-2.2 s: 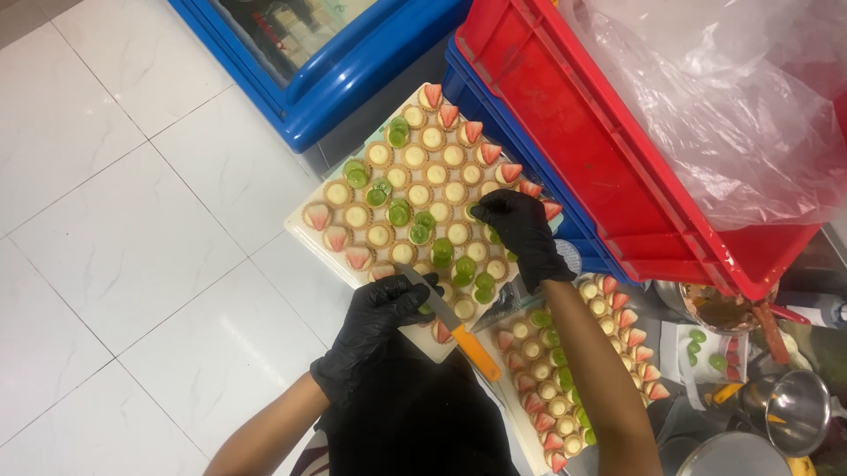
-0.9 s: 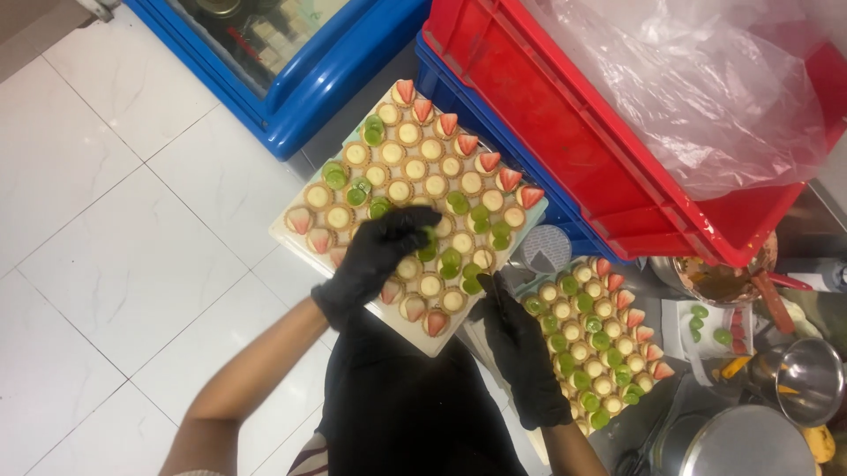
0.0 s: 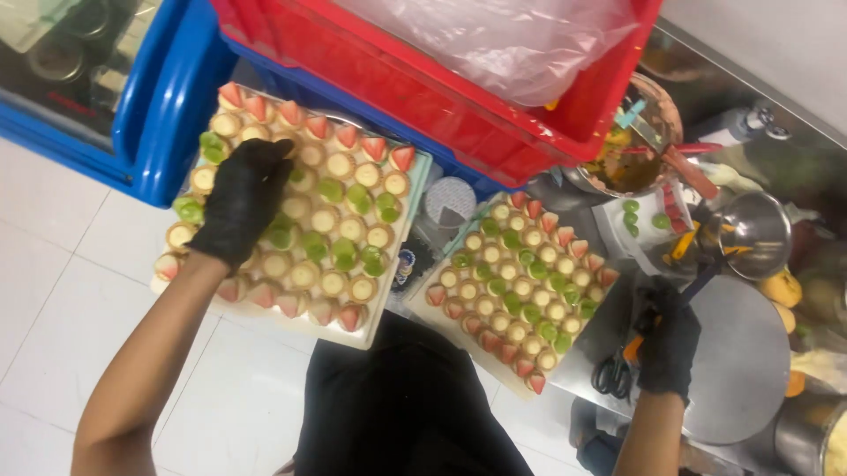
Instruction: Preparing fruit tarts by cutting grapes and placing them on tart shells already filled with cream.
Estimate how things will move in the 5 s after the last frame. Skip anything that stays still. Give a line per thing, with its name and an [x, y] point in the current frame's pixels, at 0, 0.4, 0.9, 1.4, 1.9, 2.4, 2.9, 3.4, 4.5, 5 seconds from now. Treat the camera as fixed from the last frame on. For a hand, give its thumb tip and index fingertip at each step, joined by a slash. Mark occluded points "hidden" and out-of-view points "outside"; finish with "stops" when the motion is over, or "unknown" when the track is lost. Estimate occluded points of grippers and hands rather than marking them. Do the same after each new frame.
orange-handled knife: [666, 315] [686, 235] [684, 240] [559, 319] [435, 327] [396, 330] [378, 326] [345, 294] [307, 271] [317, 249]
green grape: [634, 231] [610, 250] [572, 279] [522, 317] [404, 300] [380, 312] [363, 307] [356, 300] [274, 280] [288, 263]
left hand: [290, 165]/[292, 151] [360, 272]/[357, 255] [409, 329]/[412, 307] [512, 326]/[529, 297] [402, 322]/[404, 281] [376, 335]/[376, 314] [365, 332]/[365, 307] [345, 314]/[355, 300] [258, 261]/[277, 257] [278, 274]/[287, 245]
right hand: [658, 292]/[648, 285] [660, 237]/[655, 236] [685, 240]/[674, 238] [524, 333]/[538, 292] [443, 340]/[441, 284] [405, 347]/[404, 284] [387, 335]/[388, 271] [363, 317]/[350, 278] [333, 179]/[336, 168] [337, 285]/[324, 240]

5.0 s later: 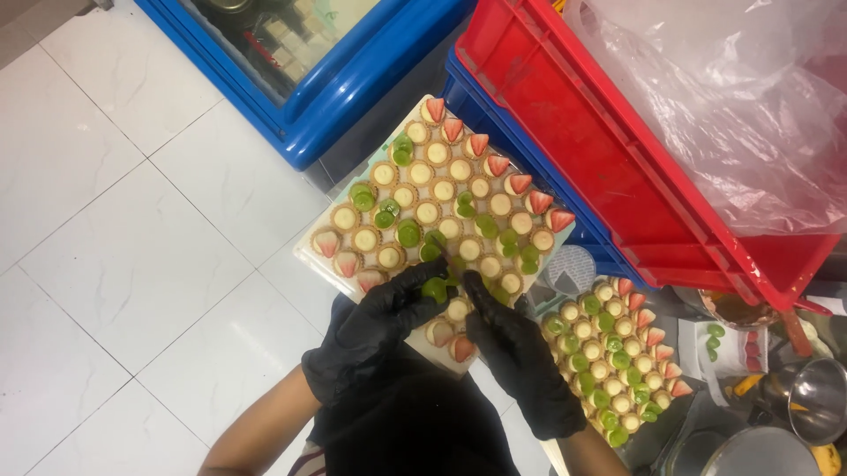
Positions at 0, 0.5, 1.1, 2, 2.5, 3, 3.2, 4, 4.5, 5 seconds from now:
orange-handled knife: [461, 283] [470, 342] [472, 348] [477, 343] [474, 342] [469, 329] [452, 302] [454, 323] [438, 335] [422, 334]
green grape: [435, 290] [451, 304] [448, 306] [462, 299] [461, 307] [466, 321] [462, 326] [445, 314] [417, 329] [401, 332]
green grape slice: hidden hidden hidden hidden hidden hidden hidden hidden [463, 260] [454, 197]
left hand: [429, 301]/[437, 270] [450, 320]/[457, 287] [451, 326]/[457, 297] [456, 314]/[463, 279] [455, 321]/[464, 291] [459, 334]/[463, 297] [455, 340]/[466, 320] [429, 310]/[437, 301] [414, 315]/[422, 305] [398, 315]/[409, 305]
right hand: [470, 327]/[470, 277] [477, 371]/[485, 310] [480, 371]/[490, 309] [481, 371]/[493, 309] [476, 364]/[490, 300] [476, 351]/[484, 288] [465, 344]/[467, 297] [462, 324]/[457, 292] [478, 269]/[468, 255] [462, 205]/[457, 186]

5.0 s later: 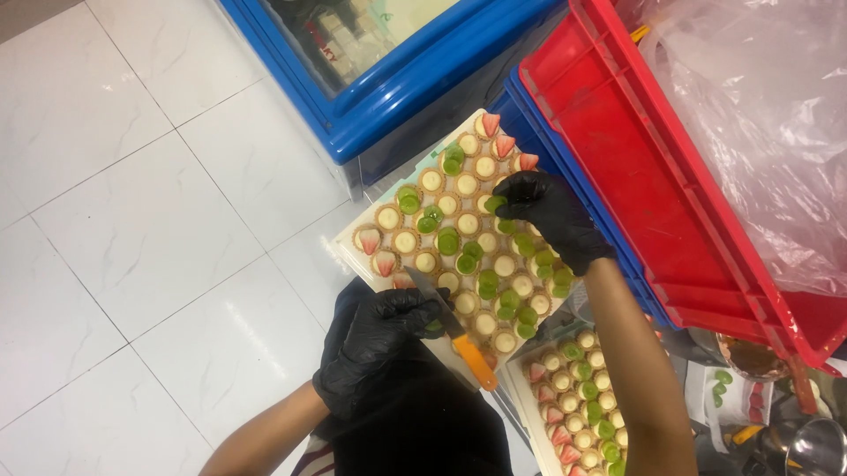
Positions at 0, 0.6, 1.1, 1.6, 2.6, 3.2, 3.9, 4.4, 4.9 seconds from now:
orange-handled knife: [454, 331] [458, 330] [461, 330] [463, 331] [622, 379] outside [691, 420] outside outside
green grape: [434, 325] [437, 325] [440, 323] [440, 324] hidden hidden [463, 158] stops
green grape: [717, 399] [717, 399] [717, 399] [717, 399] [717, 399] [717, 399] [654, 381] outside outside
left hand: [434, 308]/[443, 300] [439, 310]/[449, 311] [441, 313]/[451, 308] [443, 312]/[453, 308] [455, 165]/[473, 154] [486, 186]/[498, 170] [510, 417]/[517, 401] outside outside
right hand: [502, 212]/[499, 193] [504, 204]/[496, 182] [493, 202]/[494, 182] [495, 204]/[497, 178] [608, 379]/[614, 343] outside [661, 384]/[660, 383] outside outside

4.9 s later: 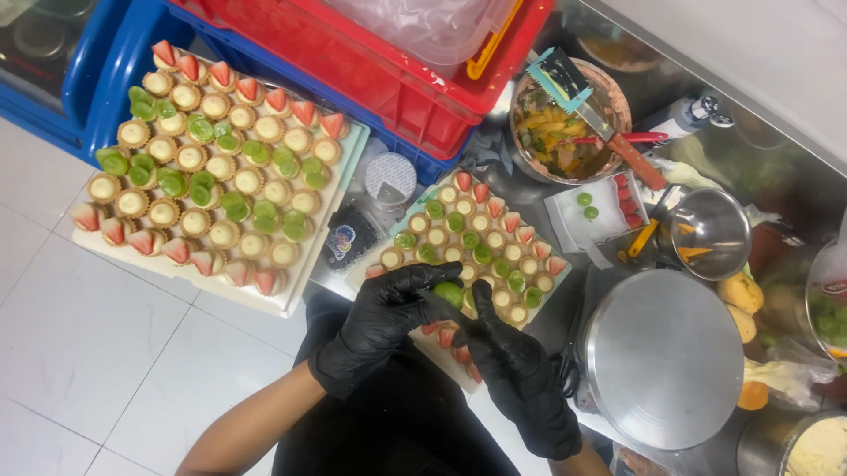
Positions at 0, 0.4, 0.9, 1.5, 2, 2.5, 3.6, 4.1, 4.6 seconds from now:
orange-handled knife: [466, 323] [438, 340] [403, 339] [309, 281] [212, 260] [162, 256] [182, 254] [207, 267] [446, 318]
green grape: [449, 295] [435, 322] [391, 325] [319, 292] [221, 277] [172, 277] [184, 277] [201, 285] hidden
left hand: [437, 309]/[450, 271] [421, 345]/[425, 323] [371, 345]/[374, 330] [275, 282]/[300, 278] [160, 259]/[196, 258] [114, 259]/[147, 254] [134, 259]/[150, 255] [160, 262]/[182, 255] [403, 314]/[413, 295]
right hand: [476, 342]/[482, 286] [442, 354]/[443, 293] [410, 352]/[406, 291] [326, 302]/[303, 267] [235, 159]/[230, 147] [218, 125]/[218, 119] [226, 164]/[177, 150] [333, 273]/[314, 212] [419, 337]/[434, 305]

